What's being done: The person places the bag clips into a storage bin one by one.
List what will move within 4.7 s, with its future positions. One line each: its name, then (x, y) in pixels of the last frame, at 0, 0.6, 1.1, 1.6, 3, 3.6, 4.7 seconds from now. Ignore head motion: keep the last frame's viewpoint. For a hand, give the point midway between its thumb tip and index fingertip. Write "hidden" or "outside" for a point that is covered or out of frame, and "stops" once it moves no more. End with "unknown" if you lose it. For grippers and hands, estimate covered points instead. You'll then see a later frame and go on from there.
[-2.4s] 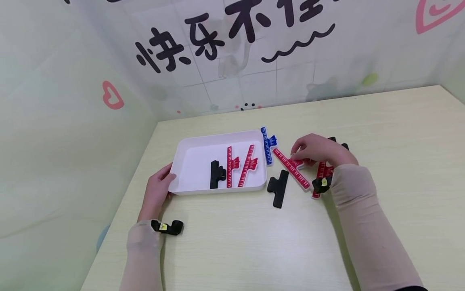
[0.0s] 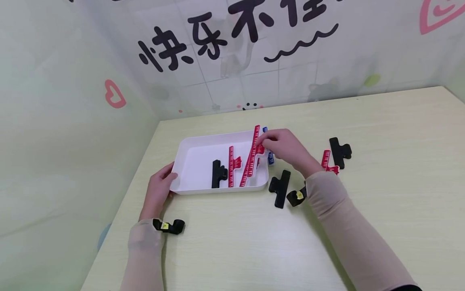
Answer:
red piano-key bag clip: (254, 150) (239, 153) (223, 151) (213, 153) (221, 156) stops
right hand: (254, 143) (238, 146) (223, 143) (213, 146) (214, 156) (216, 153) (215, 157)

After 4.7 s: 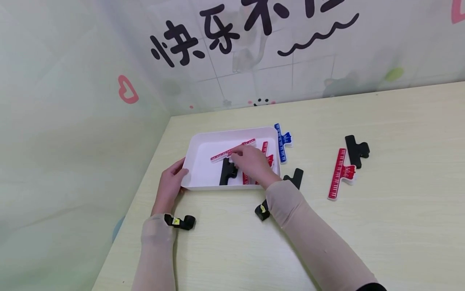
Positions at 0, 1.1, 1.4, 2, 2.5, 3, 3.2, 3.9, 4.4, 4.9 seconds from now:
right hand: (225, 153) (225, 155) (224, 155) (226, 147) (247, 131) (268, 123) (275, 123) (283, 131) (280, 132) (280, 136)

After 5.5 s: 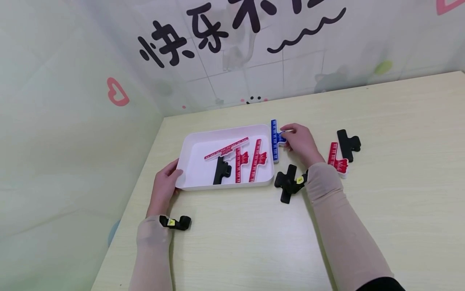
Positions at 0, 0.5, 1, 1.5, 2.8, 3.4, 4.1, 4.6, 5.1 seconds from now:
blue piano-key bag clip: (276, 140) (281, 134) (280, 129) (269, 124) (240, 133) (226, 140) (218, 149) (215, 155) (214, 161)
right hand: (275, 131) (280, 127) (281, 122) (270, 118) (239, 129) (225, 138) (218, 149) (214, 157) (215, 162)

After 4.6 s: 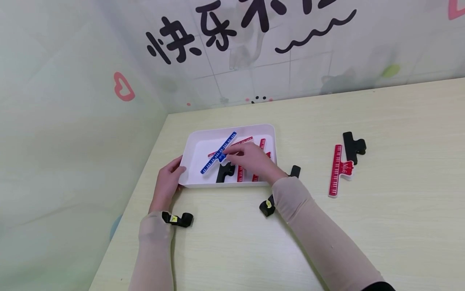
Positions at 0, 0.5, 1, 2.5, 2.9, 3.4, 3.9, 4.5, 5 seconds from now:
blue piano-key bag clip: (219, 154) (218, 159) (218, 161) (209, 163) stops
right hand: (219, 155) (219, 160) (218, 161) (215, 166) (215, 165) (216, 156) (230, 142) (256, 138) (285, 127)

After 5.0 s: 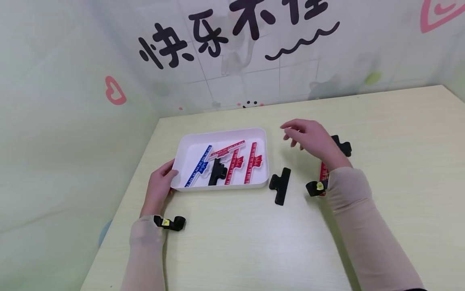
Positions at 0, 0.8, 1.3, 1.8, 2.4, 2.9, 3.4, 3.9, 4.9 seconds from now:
black bag clip: (341, 147) (341, 147) (338, 151) (330, 150) (316, 151) (310, 147) (307, 138) (296, 135) (256, 142)
red piano-key bag clip: (324, 171) (324, 171) (324, 171) (320, 173) (310, 176) stops
right hand: (276, 130) (313, 132) (332, 136) (325, 141) (311, 142) (306, 137) (303, 131) (292, 130) (254, 138)

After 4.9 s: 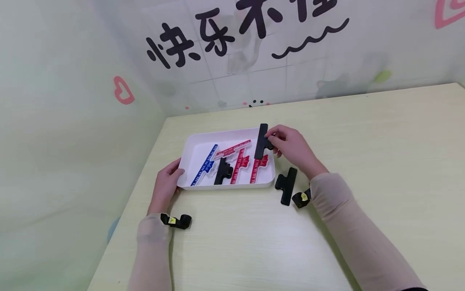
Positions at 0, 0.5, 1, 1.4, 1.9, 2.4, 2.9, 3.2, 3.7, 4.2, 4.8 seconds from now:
black bag clip: (262, 141) (249, 142) (236, 142) stops
right hand: (260, 137) (248, 137) (235, 137) (233, 137) (235, 138) (233, 143) (231, 144) (229, 145) (227, 148) (228, 147) (226, 150)

